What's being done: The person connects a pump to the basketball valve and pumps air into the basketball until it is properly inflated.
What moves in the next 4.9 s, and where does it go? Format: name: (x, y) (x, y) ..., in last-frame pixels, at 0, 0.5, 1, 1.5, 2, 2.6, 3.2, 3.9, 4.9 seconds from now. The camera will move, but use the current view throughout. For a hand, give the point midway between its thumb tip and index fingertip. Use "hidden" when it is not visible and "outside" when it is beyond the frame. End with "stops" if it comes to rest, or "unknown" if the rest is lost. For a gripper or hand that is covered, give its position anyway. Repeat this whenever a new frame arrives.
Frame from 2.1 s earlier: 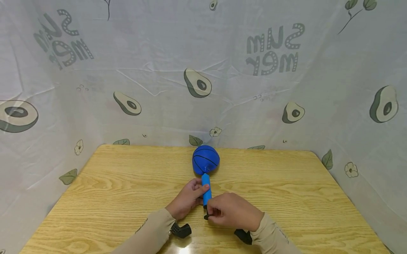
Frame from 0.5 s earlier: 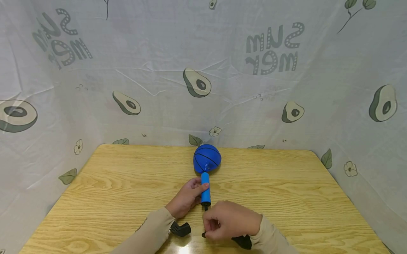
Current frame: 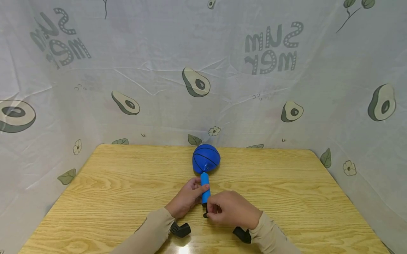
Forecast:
left hand: (211, 182) (211, 183) (211, 183) (212, 184) (210, 182) (204, 176) (206, 178) stops
right hand: (213, 216) (212, 215) (212, 216) (213, 220) (209, 231) (209, 236) (212, 227) (210, 211) (206, 236)

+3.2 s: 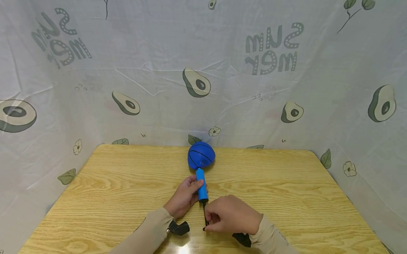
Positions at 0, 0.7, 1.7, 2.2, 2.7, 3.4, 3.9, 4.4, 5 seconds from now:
right hand: (212, 227) (210, 211) (206, 237) (204, 246) (209, 233) (212, 212) (212, 216) (211, 227) (209, 238)

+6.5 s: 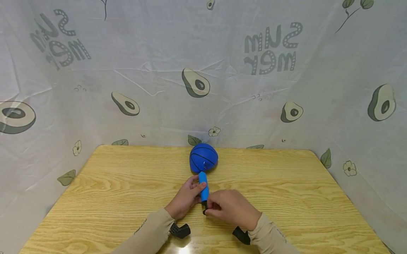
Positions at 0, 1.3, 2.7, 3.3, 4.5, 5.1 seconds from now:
right hand: (212, 212) (209, 228) (209, 234) (210, 214) (210, 218) (209, 235)

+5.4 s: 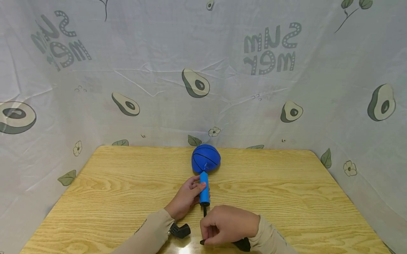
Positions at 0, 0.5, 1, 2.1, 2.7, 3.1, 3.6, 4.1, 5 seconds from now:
right hand: (209, 241) (211, 238) (213, 226) (212, 214) (215, 213) (213, 217) (211, 231) (210, 240) (210, 232)

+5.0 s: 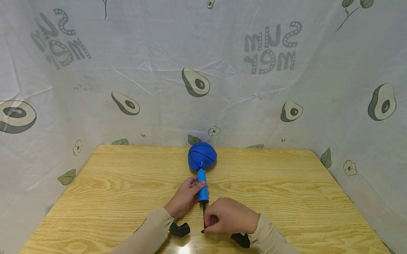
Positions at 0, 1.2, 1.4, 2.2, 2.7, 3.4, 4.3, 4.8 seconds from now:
right hand: (210, 231) (211, 214) (212, 215) (209, 236) (209, 243) (210, 232) (212, 212) (211, 213)

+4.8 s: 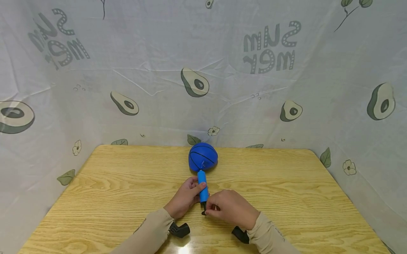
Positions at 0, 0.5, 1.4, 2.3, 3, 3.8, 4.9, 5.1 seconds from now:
right hand: (210, 214) (212, 217) (212, 235) (210, 239) (209, 225) (210, 212) (211, 229) (211, 234)

